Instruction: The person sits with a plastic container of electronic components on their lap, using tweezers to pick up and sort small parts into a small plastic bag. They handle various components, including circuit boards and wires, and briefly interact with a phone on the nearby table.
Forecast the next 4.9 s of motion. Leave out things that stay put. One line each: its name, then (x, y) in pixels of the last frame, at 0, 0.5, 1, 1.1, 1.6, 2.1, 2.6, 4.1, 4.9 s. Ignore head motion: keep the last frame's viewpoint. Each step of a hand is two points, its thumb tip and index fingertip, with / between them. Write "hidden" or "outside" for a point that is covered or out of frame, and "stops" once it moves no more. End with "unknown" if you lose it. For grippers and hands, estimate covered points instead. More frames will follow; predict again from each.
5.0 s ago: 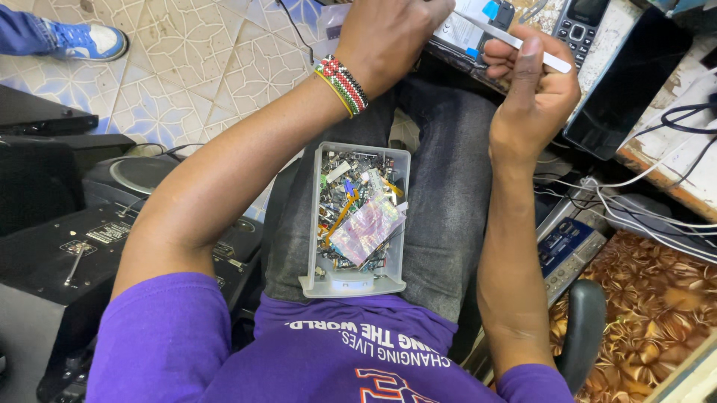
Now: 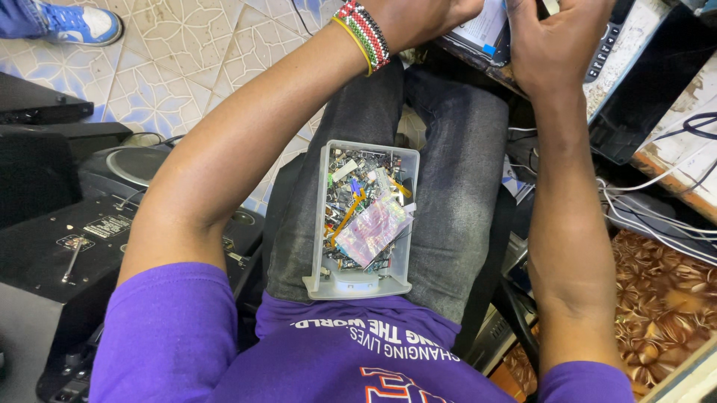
clear plastic container of electronic parts: (364, 221) (364, 221) (364, 221) (364, 221) (364, 221) (364, 221) (364, 221) (361, 216) (418, 244)
metal tweezers: hidden hidden (573, 23) (551, 43) (445, 218) (435, 279) (425, 294) hidden hidden
small clear zip bag: hidden hidden hidden (479, 28) (398, 211) (385, 263) (385, 262) (379, 211) (414, 218)

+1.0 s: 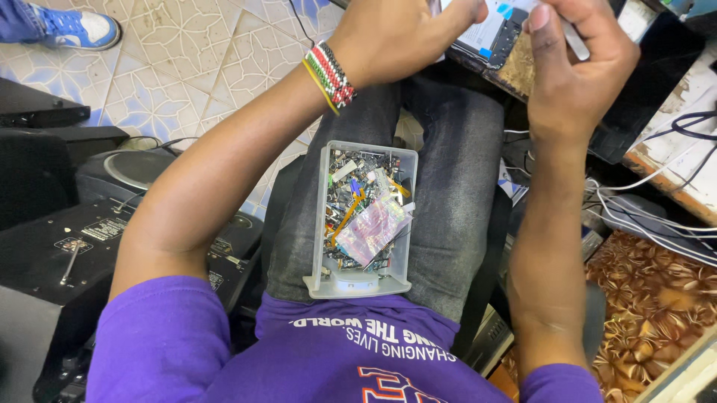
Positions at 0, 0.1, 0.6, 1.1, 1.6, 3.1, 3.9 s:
clear plastic container of electronic parts: (364, 221) (364, 221) (364, 221) (364, 221) (364, 221) (362, 217) (419, 243)
metal tweezers: (566, 29) (545, 47) (446, 216) (436, 276) (427, 290) hidden hidden
small clear zip bag: hidden (476, 33) (400, 210) (387, 262) (387, 260) (379, 212) (414, 218)
left hand: (477, 6)/(466, 21) (482, 27)/(488, 20) (423, 255)/(417, 218) (403, 331)/(400, 231) (387, 268)/(389, 230) (355, 190)/(307, 128) (404, 237)/(388, 158)
right hand: (540, 2)/(530, 21) (532, 35)/(527, 22) (441, 235)/(441, 220) (428, 283)/(426, 266) (419, 298)/(418, 280) (425, 196)/(400, 222) (462, 267)/(444, 211)

